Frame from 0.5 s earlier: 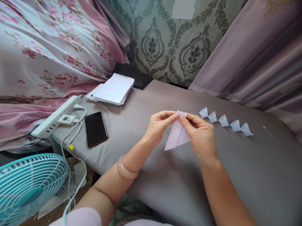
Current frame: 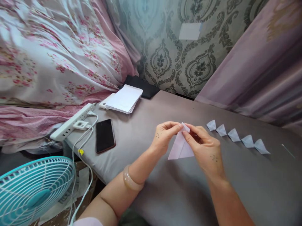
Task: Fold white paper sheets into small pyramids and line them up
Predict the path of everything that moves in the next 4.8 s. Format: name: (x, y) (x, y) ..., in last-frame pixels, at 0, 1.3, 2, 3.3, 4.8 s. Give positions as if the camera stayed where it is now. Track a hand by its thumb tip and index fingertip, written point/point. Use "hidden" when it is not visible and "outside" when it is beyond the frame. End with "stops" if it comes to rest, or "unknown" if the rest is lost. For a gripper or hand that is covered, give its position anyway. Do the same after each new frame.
folded white paper sheet: (180, 145) (180, 143) (187, 157) (193, 162) (190, 137)
left hand: (183, 125)/(182, 127) (185, 126)/(182, 127) (191, 134)/(183, 140) (200, 140)/(193, 142) (188, 141)/(190, 140)
right hand: (184, 132)/(183, 125) (186, 129)/(182, 129) (187, 140)/(187, 143) (197, 145)/(193, 146) (193, 147)/(201, 138)

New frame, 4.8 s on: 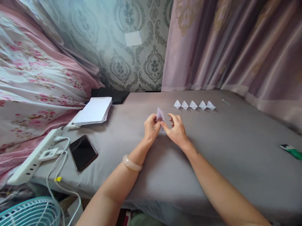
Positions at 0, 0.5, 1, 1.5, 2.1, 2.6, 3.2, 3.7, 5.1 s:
folded white paper sheet: (160, 117) (165, 121) (164, 122) (166, 123) (168, 123) (170, 125) (168, 129) stops
left hand: (160, 121)/(161, 119) (163, 119)/(161, 118) (163, 119)/(164, 119) (164, 122)/(167, 118) (163, 119)/(165, 120) (165, 122)/(166, 123) (162, 126)/(162, 126) stops
right hand: (163, 122)/(168, 113) (172, 120)/(169, 114) (173, 124)/(168, 115) (176, 127)/(168, 118) (176, 122)/(172, 121) (174, 121)/(172, 123) (173, 125)/(174, 127) (174, 126)/(174, 127) (168, 131)/(166, 124)

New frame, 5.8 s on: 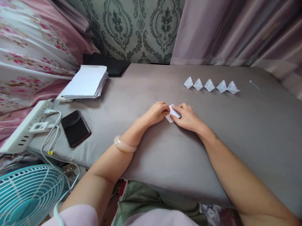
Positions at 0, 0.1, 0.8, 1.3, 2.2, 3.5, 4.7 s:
left hand: (168, 112)/(170, 114) (168, 113)/(169, 115) (170, 115)/(172, 114) (167, 115)/(169, 114) (167, 117)/(168, 116) (163, 113)/(162, 115) (161, 113)/(161, 115)
right hand: (172, 116)/(171, 107) (171, 116)/(171, 107) (184, 107)/(183, 103) (175, 116)/(170, 111) (174, 123)/(168, 117) (178, 113)/(177, 116) (177, 113)/(180, 117)

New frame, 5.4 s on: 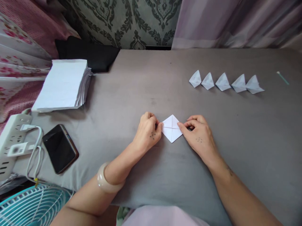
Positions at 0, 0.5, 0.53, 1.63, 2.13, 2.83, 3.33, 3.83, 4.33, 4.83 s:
folded white paper sheet: (172, 128) (172, 128) (172, 128) (167, 129) (169, 128) (169, 128) (171, 129) (171, 126) (171, 129) (165, 124)
left hand: (160, 124)/(159, 127) (161, 123)/(159, 126) (161, 124)/(159, 126) (158, 124)/(158, 129) (158, 124)/(158, 127) (160, 124)/(164, 124) (166, 125)/(171, 125) (166, 124)/(168, 119) (169, 125)/(164, 119) (163, 117)/(161, 118)
right hand: (179, 124)/(183, 128) (179, 124)/(187, 130) (180, 124)/(188, 130) (174, 129)/(166, 124) (174, 125)/(168, 124) (170, 124)/(167, 123) (173, 124)/(167, 122) (175, 125)/(171, 116) (174, 125)/(171, 121) (169, 127)/(167, 128)

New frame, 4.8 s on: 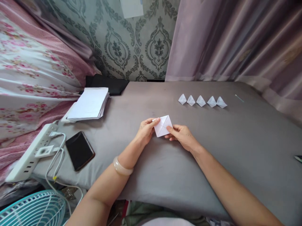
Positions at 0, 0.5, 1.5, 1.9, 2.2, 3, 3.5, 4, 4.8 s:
left hand: (161, 119)/(160, 122) (160, 118)/(158, 120) (168, 126)/(167, 124) (162, 128)/(163, 129) (163, 129)/(161, 131) (155, 128)/(154, 131) (154, 128)/(154, 131) (154, 128)/(153, 130) (154, 130)/(163, 126)
right hand: (166, 126)/(164, 129) (164, 125)/(162, 128) (174, 119)/(174, 119) (176, 125)/(170, 125) (173, 128)/(170, 128) (169, 126)/(170, 128) (168, 125)/(172, 129) (168, 125)/(172, 129) (177, 120)/(175, 120)

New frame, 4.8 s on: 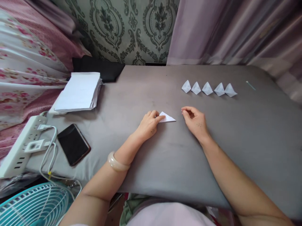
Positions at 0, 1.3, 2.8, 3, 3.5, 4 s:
left hand: (154, 122)/(165, 117) (154, 120)/(151, 120) (159, 119)/(159, 119) (164, 120)/(161, 118) (166, 119)/(164, 118) (168, 118)/(165, 118)
right hand: (181, 112)/(179, 111) (164, 123)/(161, 116) (165, 120)/(165, 115) (169, 117)/(167, 115) (172, 114)/(171, 109) (173, 114)/(171, 115)

